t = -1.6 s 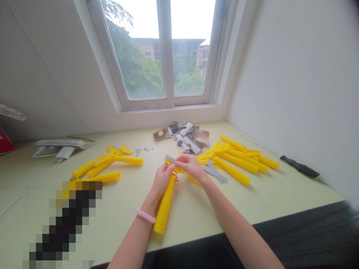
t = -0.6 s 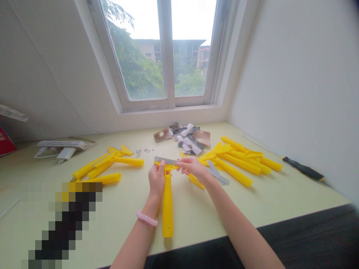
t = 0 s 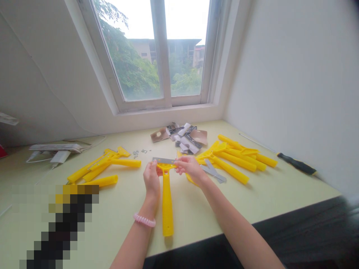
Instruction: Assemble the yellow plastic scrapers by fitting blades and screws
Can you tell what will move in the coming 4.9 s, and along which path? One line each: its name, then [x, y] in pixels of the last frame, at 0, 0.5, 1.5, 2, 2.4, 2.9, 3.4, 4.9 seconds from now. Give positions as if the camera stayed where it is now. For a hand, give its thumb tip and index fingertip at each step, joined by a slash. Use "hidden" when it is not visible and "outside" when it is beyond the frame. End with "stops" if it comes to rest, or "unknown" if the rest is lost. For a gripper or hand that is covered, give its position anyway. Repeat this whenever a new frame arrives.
yellow scraper handle: [167, 200] [169, 203] [168, 205] [170, 201] [168, 202] [167, 198] [166, 201] [164, 208]
yellow blade clamp plate: [192, 180] [192, 180] [192, 180] [192, 180] [192, 180] [192, 180] [187, 170] [174, 159]
left hand: [157, 161]/[160, 164] [155, 162]/[157, 165] [161, 162]/[159, 163] [168, 162]/[167, 163] [167, 163]/[168, 167] [163, 162]/[164, 166] [166, 163]/[167, 166] [174, 166]/[175, 167]
right hand: [175, 163]/[175, 164] [174, 163]/[174, 165] [173, 163]/[172, 166] [176, 163]/[175, 166] [176, 160]/[174, 163] [191, 168]/[192, 169] [195, 175]/[192, 173] [179, 162]/[177, 150]

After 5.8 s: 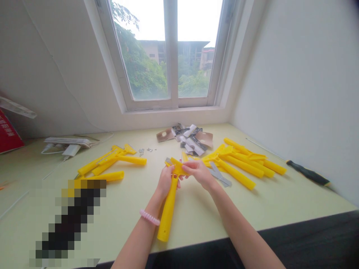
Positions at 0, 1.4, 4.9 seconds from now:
left hand: [175, 166]/[180, 169] [165, 166]/[166, 168] unknown
right hand: [183, 166]/[180, 173] [178, 170]/[176, 166] [156, 156]/[153, 157]

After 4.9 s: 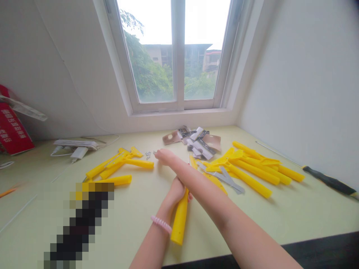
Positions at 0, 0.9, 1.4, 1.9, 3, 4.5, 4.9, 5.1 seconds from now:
tiny metal screw: hidden [158, 153] [172, 152] [181, 168] [185, 167] [185, 171] hidden hidden
right hand: [162, 159]/[159, 160] [166, 159]/[160, 160] [175, 153]/[172, 154] [184, 169]/[182, 171] [185, 164]/[184, 165] [189, 168]/[187, 174] [187, 170]/[186, 176] [187, 170]/[186, 176]

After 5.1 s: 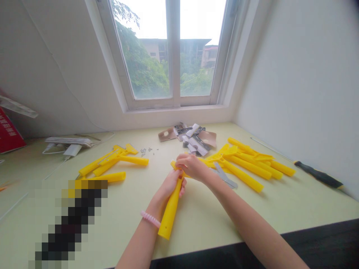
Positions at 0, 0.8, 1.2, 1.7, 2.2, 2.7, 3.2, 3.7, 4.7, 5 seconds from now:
right hand: [181, 166]/[180, 172] [182, 166]/[181, 172] [183, 166]/[182, 172] [182, 166]/[181, 173] [184, 160]/[180, 163] [187, 168]/[186, 171] [186, 170]/[185, 170] [187, 168]/[184, 164] [196, 157]/[190, 155] [186, 160]/[184, 163]

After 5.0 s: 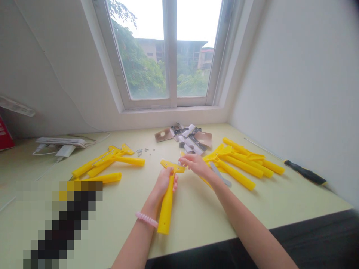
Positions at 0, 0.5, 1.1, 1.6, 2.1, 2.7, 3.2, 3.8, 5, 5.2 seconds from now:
yellow scraper handle: [167, 203] [166, 204] [166, 202] [167, 205] [166, 207] [166, 211] [168, 196] [149, 177] [164, 190] [165, 191]
yellow blade clamp plate: [173, 166] [176, 166] [180, 164] [180, 164] [179, 162] [180, 163] [177, 159] [143, 150] [176, 157] [177, 158]
left hand: [174, 168]/[174, 171] [176, 166]/[178, 170] [181, 176]/[182, 163] [178, 182]/[185, 168] [177, 182]/[184, 167] [175, 180]/[184, 166] [175, 176]/[179, 162] [149, 159]/[141, 149] [177, 169]/[173, 158] [179, 171]/[174, 159]
right hand: [182, 160]/[180, 163] [182, 165]/[184, 169] [186, 163]/[189, 167] [187, 164]/[192, 168] [187, 163]/[190, 168] [186, 162]/[190, 167] [187, 149]/[182, 156] [155, 151]/[152, 148] [180, 156]/[178, 156] [178, 155]/[177, 156]

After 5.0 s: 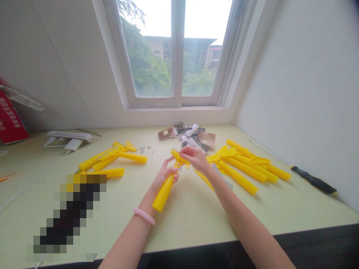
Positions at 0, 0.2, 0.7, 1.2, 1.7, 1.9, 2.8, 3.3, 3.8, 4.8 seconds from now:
yellow scraper handle: [165, 188] [165, 189] [165, 190] [165, 190] [165, 189] [164, 189] [160, 180] [162, 184] [162, 184] [164, 187]
yellow blade clamp plate: [178, 156] [179, 157] [179, 156] [178, 157] [178, 158] [177, 157] [164, 153] [173, 155] [173, 156] [176, 158]
left hand: [179, 168]/[175, 157] [180, 170]/[176, 158] [180, 169]/[176, 157] [179, 169]/[176, 157] [179, 169]/[176, 158] [178, 169]/[175, 157] [166, 162]/[160, 152] [172, 165]/[167, 154] [173, 164]/[168, 154] [176, 169]/[172, 157]
right hand: [182, 155]/[181, 156] [181, 155]/[179, 156] [180, 156]/[179, 156] [180, 156]/[181, 156] [180, 156]/[179, 157] [179, 156]/[177, 156] [190, 156]/[191, 157] [196, 151]/[191, 152] [195, 151]/[190, 152] [194, 151]/[196, 153]

